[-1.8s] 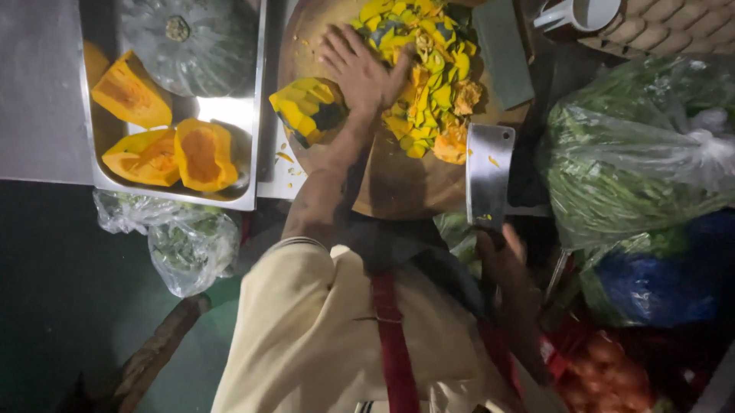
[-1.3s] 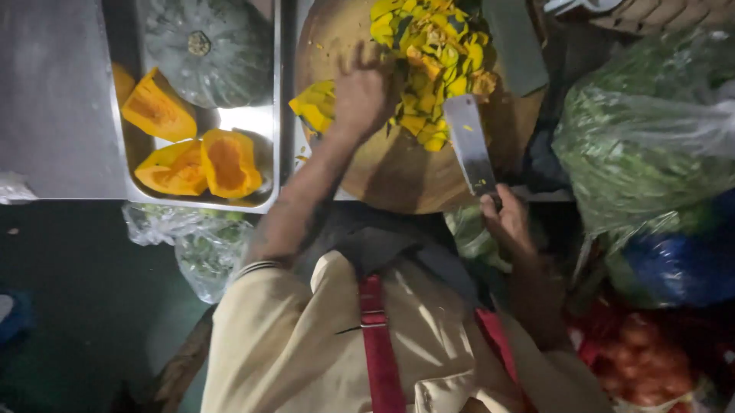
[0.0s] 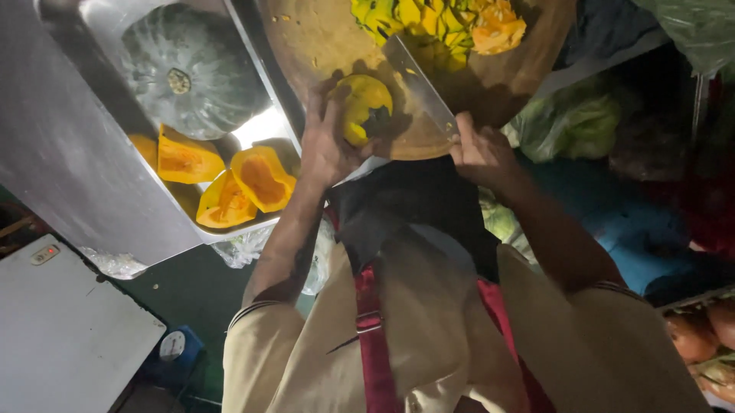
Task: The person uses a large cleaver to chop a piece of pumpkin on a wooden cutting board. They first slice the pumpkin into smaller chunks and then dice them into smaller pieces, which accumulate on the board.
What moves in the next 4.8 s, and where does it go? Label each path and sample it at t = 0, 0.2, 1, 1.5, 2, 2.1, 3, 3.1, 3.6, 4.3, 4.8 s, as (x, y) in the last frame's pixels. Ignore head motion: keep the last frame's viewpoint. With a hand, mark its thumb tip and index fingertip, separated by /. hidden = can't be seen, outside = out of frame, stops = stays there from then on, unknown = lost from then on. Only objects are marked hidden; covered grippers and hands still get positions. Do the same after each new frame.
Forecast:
large steel cleaver: (423, 87) (406, 94) (390, 79) (374, 62) (378, 83) (370, 84) (362, 131) (361, 131) (302, 99) (305, 84) (339, 93)
pumpkin chunk with trimmed rind: (364, 109) (364, 105) (356, 102) (341, 92) (353, 99) (350, 99) (335, 95) (334, 94) (333, 85) (341, 94) (345, 95)
left hand: (379, 143)/(349, 86) (382, 133)/(352, 92) (381, 120)/(341, 91) (362, 105)/(318, 88) (372, 119)/(343, 81) (370, 117)/(341, 82) (363, 139)/(337, 125) (370, 131)/(337, 114) (360, 133)/(334, 131) stops
right hand: (454, 143)/(459, 120) (442, 150)/(448, 126) (430, 140)/(435, 113) (405, 115)/(408, 108) (424, 146)/(427, 137) (412, 155)/(414, 122) (418, 166)/(428, 157) (425, 169)/(426, 163) (371, 146)/(367, 134) (369, 127)/(364, 119) (376, 135)/(398, 129)

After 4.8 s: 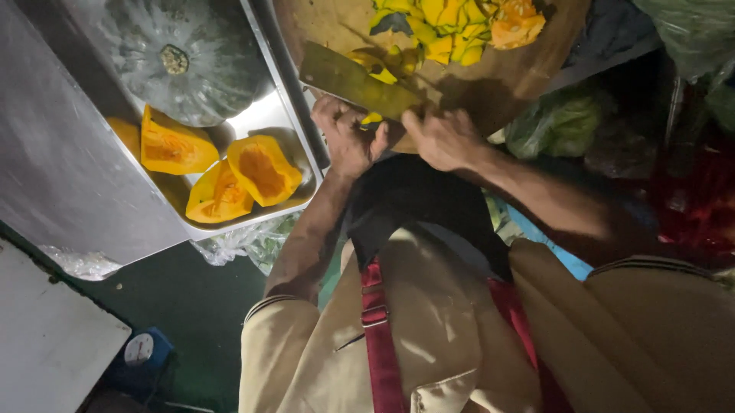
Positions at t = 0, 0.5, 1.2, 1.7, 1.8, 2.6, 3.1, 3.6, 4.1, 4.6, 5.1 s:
large steel cleaver: (358, 84) (369, 86) (399, 66) (389, 106) (391, 108) (362, 54) (365, 87) (401, 83) (355, 45) (404, 50) (436, 89)
pumpkin chunk with trimmed rind: (370, 86) (364, 109) (365, 103) (373, 94) (371, 90) (375, 84) (373, 82) (374, 79) (376, 84) (346, 48) (359, 103)
left hand: (388, 125)/(359, 119) (389, 135)/(363, 122) (396, 131)/(363, 123) (398, 127)/(368, 110) (397, 124)/(367, 107) (399, 124)/(372, 104) (398, 120)/(369, 103) (398, 119)/(370, 101) (398, 124)/(369, 102) (370, 72)/(351, 49) (369, 147)/(349, 118)
right hand: (397, 129)/(417, 124) (417, 152)/(418, 136) (426, 120)/(426, 96) (449, 156)/(447, 140) (454, 158)/(450, 140) (418, 120)/(415, 91) (412, 137)/(410, 119) (449, 131)/(454, 128) (395, 123)/(398, 95) (435, 108)/(447, 106) (468, 151)/(478, 146)

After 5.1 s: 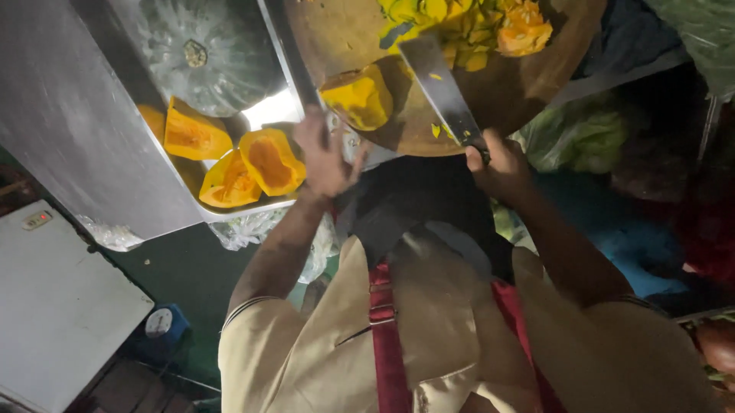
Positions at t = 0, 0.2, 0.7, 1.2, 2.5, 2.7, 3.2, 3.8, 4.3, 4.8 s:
large steel cleaver: (440, 89) (432, 73) (465, 74) (443, 118) (362, 103) (338, 36) (389, 93) (389, 51) (407, 70) (372, 116)
pumpkin chunk with trimmed rind: (358, 98) (358, 98) (359, 100) (366, 112) (362, 74) (356, 92) (352, 84) (357, 88) (321, 68) (342, 50)
left hand: (368, 141)/(348, 111) (399, 149)/(392, 117) (363, 111)/(345, 47) (356, 99)/(344, 68) (381, 115)/(350, 78) (377, 112)/(347, 70) (374, 108)/(344, 67) (341, 113)/(382, 80) (350, 88)/(291, 65) (353, 79)/(317, 44)
right hand: (468, 152)/(480, 149) (454, 143)/(458, 141) (503, 141)/(511, 142) (473, 164)/(485, 166) (407, 152)/(399, 126) (388, 111)/(387, 74) (431, 167)/(426, 139) (418, 103)/(418, 89) (435, 131)/(433, 122) (426, 161)/(416, 136)

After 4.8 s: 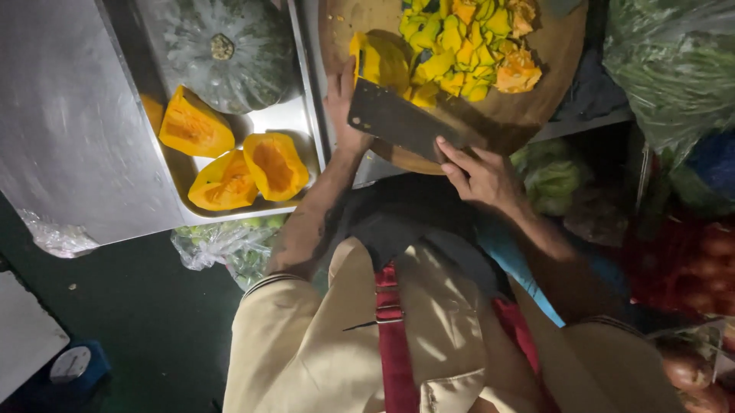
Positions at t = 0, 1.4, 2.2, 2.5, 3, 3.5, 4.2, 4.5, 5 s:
large steel cleaver: (402, 122) (395, 84) (454, 90) (462, 125) (442, 140) (439, 118) (411, 128) (399, 110) (409, 80)
pumpkin chunk with trimmed rind: (378, 63) (378, 53) (388, 62) (394, 58) (358, 41) (397, 102) (405, 91) (396, 94) (396, 89)
left hand: (380, 92)/(353, 56) (379, 94)/(369, 91) (387, 81)/(363, 49) (379, 76)/(374, 46) (376, 73)/(337, 11) (366, 112)/(405, 83) (392, 106)/(376, 77) (396, 112)/(377, 97) (403, 105)/(377, 95)
right hand: (448, 167)/(441, 143) (446, 123)/(429, 97) (483, 145)/(485, 150) (489, 176)/(492, 194) (477, 180)/(464, 174) (465, 173)/(467, 153) (455, 188)/(456, 165) (446, 162)/(444, 144) (448, 135)/(447, 119)

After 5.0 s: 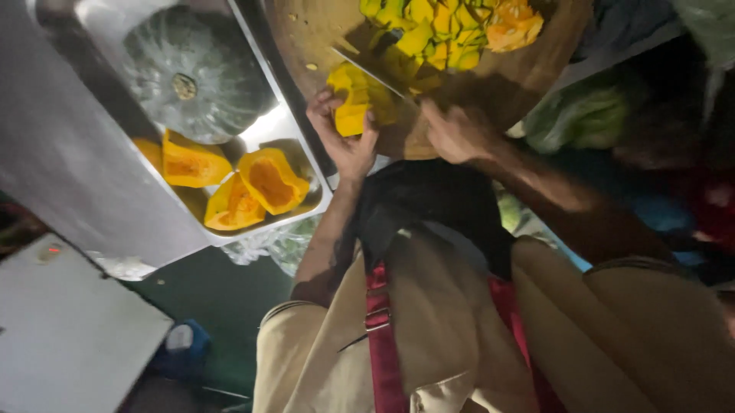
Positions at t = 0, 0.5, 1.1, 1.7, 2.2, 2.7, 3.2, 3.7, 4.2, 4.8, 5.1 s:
large steel cleaver: (374, 76) (378, 96) (377, 45) (407, 113) (348, 76) (399, 57) (375, 103) (300, 79) (324, 71) (423, 60) (444, 124)
pumpkin chunk with trimmed rind: (357, 98) (359, 93) (353, 102) (361, 107) (358, 117) (351, 105) (347, 102) (344, 113) (343, 121) (357, 109) (348, 116)
left hand: (368, 114)/(338, 109) (374, 108)/(339, 100) (361, 114)/(334, 100) (370, 122)/(349, 97) (368, 121)/(347, 96) (366, 128)/(341, 79) (372, 130)/(317, 86) (367, 127)/(316, 78) (364, 137)/(320, 98) (337, 116)/(351, 71) (355, 103)/(356, 47)
right hand: (429, 129)/(426, 109) (436, 145)/(436, 124) (400, 102)/(405, 63) (454, 174)/(452, 158) (398, 140)/(395, 119) (434, 117)/(444, 118) (441, 154)/(437, 137) (372, 117)/(364, 111) (386, 110)/(377, 84) (452, 124)/(461, 110) (469, 173)/(479, 173)

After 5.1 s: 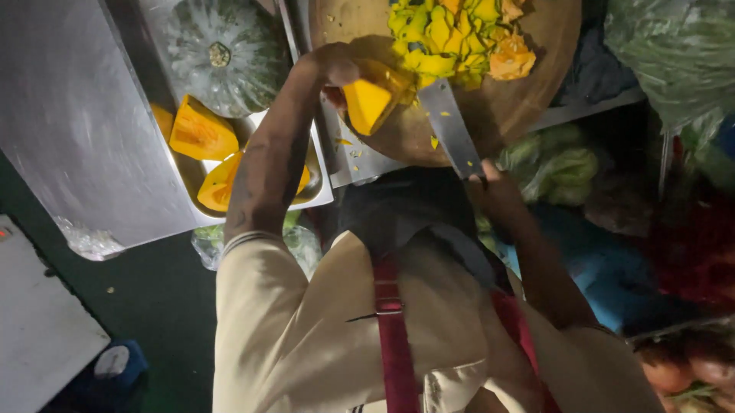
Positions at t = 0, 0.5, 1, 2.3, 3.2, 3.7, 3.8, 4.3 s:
large steel cleaver: (451, 130) (442, 102) (417, 76) (450, 107) (423, 80) (404, 61) (394, 58) (417, 83)
pumpkin chunk with trimmed rind: (373, 98) (380, 85) (375, 73) (363, 122) (373, 74) (374, 65) (373, 64) (376, 71)
left hand: (384, 83)/(391, 41) (378, 68)/(338, 46) (379, 72)/(346, 41) (359, 132)/(331, 75) (376, 72)/(372, 60) (383, 67)/(372, 57) (383, 68)/(370, 50) (381, 63)/(367, 39)
right hand: (470, 174)/(477, 182) (463, 161)/(474, 146) (442, 139)/(452, 125) (475, 156)/(480, 151) (444, 141)/(457, 123) (424, 128)/(432, 110) (415, 119)/(422, 95) (440, 131)/(442, 127)

